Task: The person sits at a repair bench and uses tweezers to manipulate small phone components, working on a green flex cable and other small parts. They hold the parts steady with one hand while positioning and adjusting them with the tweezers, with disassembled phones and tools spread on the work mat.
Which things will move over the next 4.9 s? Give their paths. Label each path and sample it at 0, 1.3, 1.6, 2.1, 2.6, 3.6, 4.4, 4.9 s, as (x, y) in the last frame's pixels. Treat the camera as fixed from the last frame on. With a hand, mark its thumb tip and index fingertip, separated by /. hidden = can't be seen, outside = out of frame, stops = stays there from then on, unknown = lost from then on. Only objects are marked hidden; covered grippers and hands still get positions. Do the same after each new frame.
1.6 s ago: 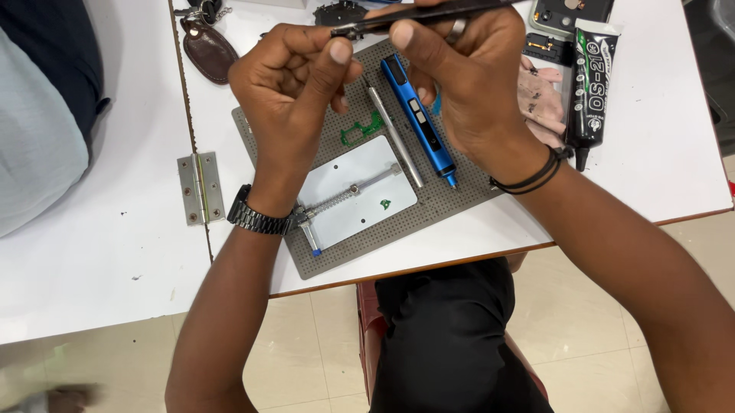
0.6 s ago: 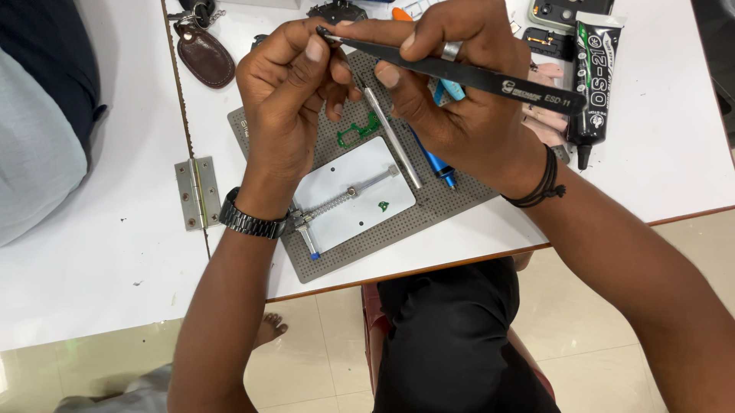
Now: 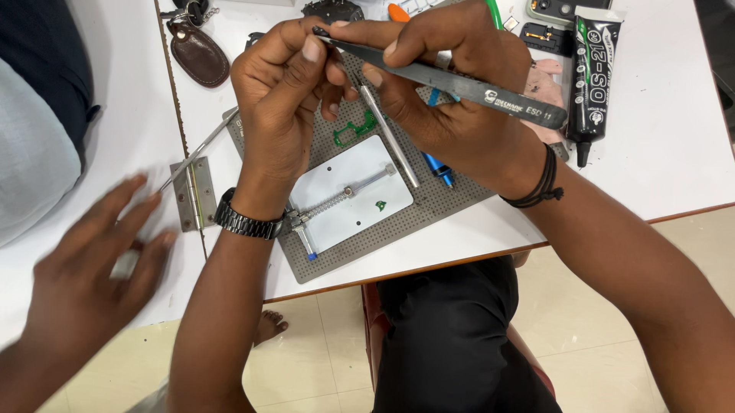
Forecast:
black tweezers: (448, 81) (418, 3) (426, 2) outside outside (461, 1) outside outside
small black phone component: (320, 32) (327, 34) (329, 30) (334, 24) (330, 21) (334, 11) (353, 29) (342, 46)
left hand: (307, 45)/(335, 40) (327, 44)/(320, 23) (332, 43)/(325, 25) (337, 37)/(330, 20) (339, 34)/(332, 14) (336, 31)/(342, 16) (357, 39)/(350, 31) (343, 52)/(327, 45)
right hand: (371, 65)/(411, 48) (398, 18)/(385, 18) (401, 19)/(393, 26) (407, 17)/(403, 16) (401, 8)/(401, 8) (405, 22)/outside outside (400, 22)/(417, 3)

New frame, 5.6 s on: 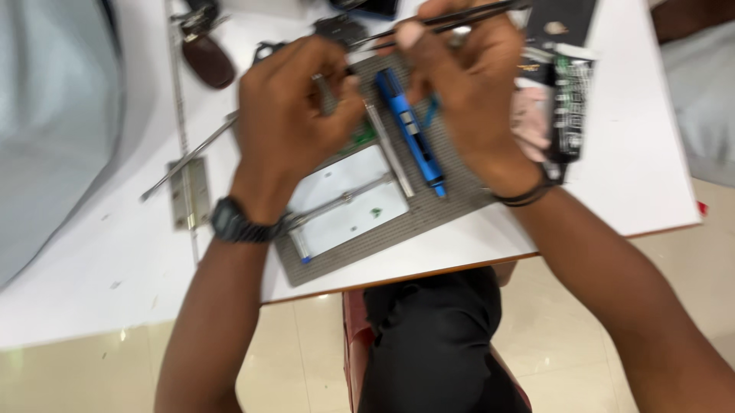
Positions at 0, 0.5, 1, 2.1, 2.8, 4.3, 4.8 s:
black tweezers: (446, 22) (449, 1) (364, 45) (352, 33) (384, 43) (379, 45) (376, 57)
small black phone component: (341, 62) (337, 56) hidden hidden (326, 34) (318, 37) (316, 43)
left hand: (349, 79)/(340, 71) (336, 68)/(334, 51) (307, 68)/(302, 36) (298, 62)/(305, 17) (321, 51)/(315, 33) (320, 49)/(312, 25) (322, 55)/(310, 32)
right hand: (411, 36)/(415, 29) (394, 21)/(406, 7) (332, 57)/(348, 45) (329, 56)/(343, 45) (340, 49)/(360, 28) (336, 55)/(354, 33) (333, 62)/(346, 35)

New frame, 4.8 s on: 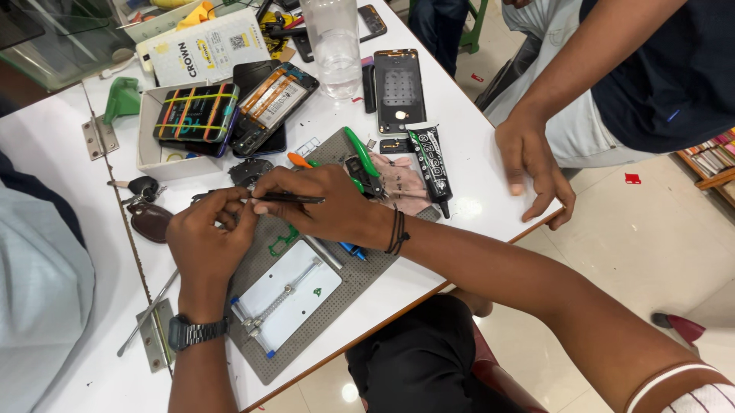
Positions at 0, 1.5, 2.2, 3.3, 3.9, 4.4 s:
black tweezers: (287, 198) (287, 197) (301, 187) (303, 174) (302, 170) (309, 168)
small black phone component: (249, 197) (249, 196) (252, 192) (254, 225) hidden hidden
green flex circuit board: (284, 240) (284, 240) (284, 240) (284, 240) (284, 240) (279, 222)
left hand: (256, 203)/(243, 192) (258, 203)/(244, 190) (251, 201)/(246, 189) (268, 221)/(258, 221) (289, 239)/(284, 233) (279, 230)/(276, 225)
right hand: (259, 212)/(263, 193) (259, 211)/(265, 191) (263, 194)/(273, 182) (289, 200)/(286, 192) (290, 193)/(290, 187) (277, 181)/(284, 174)

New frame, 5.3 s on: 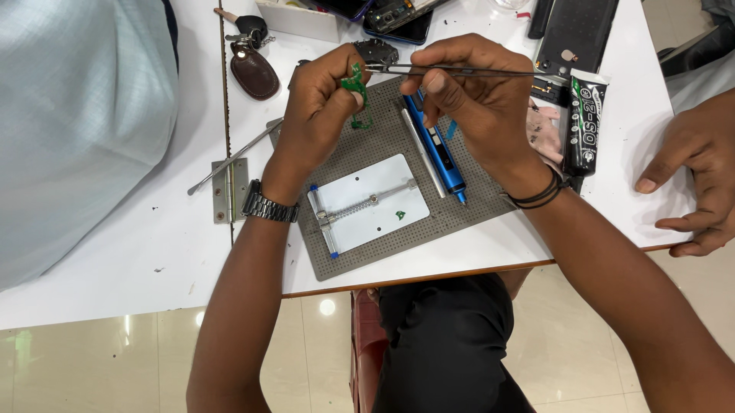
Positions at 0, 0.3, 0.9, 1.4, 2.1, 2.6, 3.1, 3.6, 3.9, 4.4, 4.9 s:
black tweezers: (459, 71) (456, 72) (462, 71) (468, 75) (443, 154) (455, 124) (475, 71) (468, 75) stops
green flex circuit board: (357, 95) (362, 98) (362, 103) (358, 105) (349, 108) (337, 87) (348, 77) stops
left hand: (353, 93)/(356, 97) (357, 95)/(357, 98) (356, 100)/(356, 99) (357, 88)/(358, 94) (349, 90)/(348, 113) (333, 66)/(337, 87) (346, 72)/(352, 75) (355, 75)/(355, 80) stops
right hand: (432, 80)/(418, 62) (427, 83)/(415, 64) (427, 75)/(419, 70) (427, 78)/(424, 74) (399, 145)/(399, 127) (406, 127)/(410, 101) (441, 82)/(429, 60) (432, 81)/(420, 62) (431, 80)/(419, 64) (430, 82)/(419, 65) (426, 87)/(416, 72)

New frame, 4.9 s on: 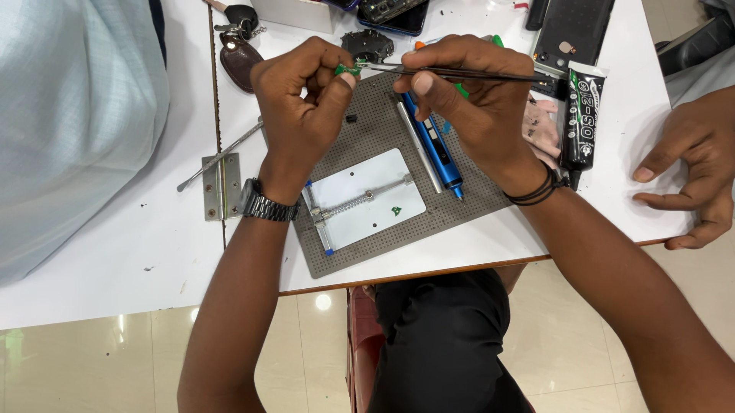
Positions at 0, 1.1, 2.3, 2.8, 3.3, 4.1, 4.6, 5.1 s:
black tweezers: (462, 72) (440, 133) (474, 61) (477, 51) (480, 50) (482, 55) (480, 57) (475, 65)
green flex circuit board: (346, 72) (340, 91) (352, 83) (359, 90) (361, 93) (364, 105) (366, 111) (366, 122)
left hand: (346, 69)/(347, 75) (331, 76)/(348, 86) (351, 82)/(356, 81) (349, 85)/(366, 89) (352, 87)/(367, 94) (354, 99)/(371, 103) (361, 108)/(374, 109) (364, 114)/(377, 118)
right hand: (420, 80)/(410, 65) (405, 112)/(395, 109) (414, 77)/(408, 60) (438, 57)/(418, 70) (439, 55)/(421, 67) (424, 71)/(422, 76) (425, 79)/(426, 89) (419, 93)/(418, 98)

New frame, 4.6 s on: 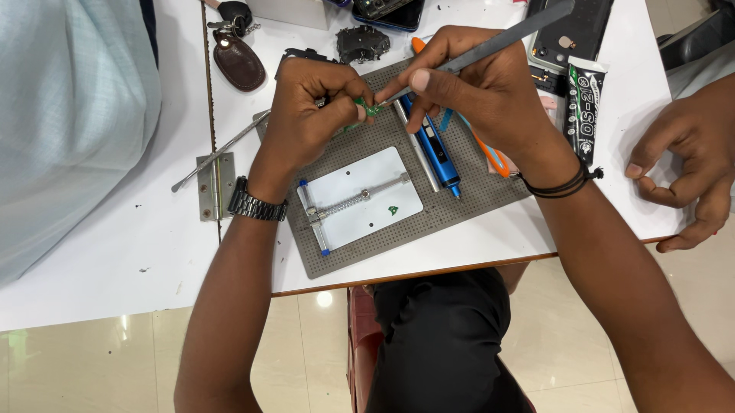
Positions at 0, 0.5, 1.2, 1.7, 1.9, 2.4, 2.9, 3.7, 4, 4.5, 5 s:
black tweezers: (475, 55) (470, 64) (473, 50) (476, 53) (475, 54) (467, 80) (462, 88) (487, 49) (481, 50) (478, 34) (475, 35)
green flex circuit board: (361, 110) (361, 121) (358, 109) (358, 109) (359, 110) (354, 103) (343, 80) (360, 66) (360, 63) (368, 68) (369, 68)
left hand: (356, 107)/(369, 108) (359, 113)/(372, 117) (353, 97)/(370, 99) (355, 100)/(370, 102) (357, 101)/(371, 105) (346, 85)/(358, 100) (333, 72)/(347, 81) (361, 69)/(361, 61) (363, 64)/(362, 59) (368, 71)/(369, 68) (372, 72)/(371, 67)
right hand: (419, 78)/(421, 88) (414, 93)/(413, 97) (434, 60)/(421, 76) (428, 71)/(421, 83) (422, 80)/(421, 89) (399, 100)/(394, 90) (398, 98)/(389, 81) (439, 52)/(428, 57) (465, 31)/(432, 44) (456, 48)/(451, 32) (449, 48)/(441, 26)

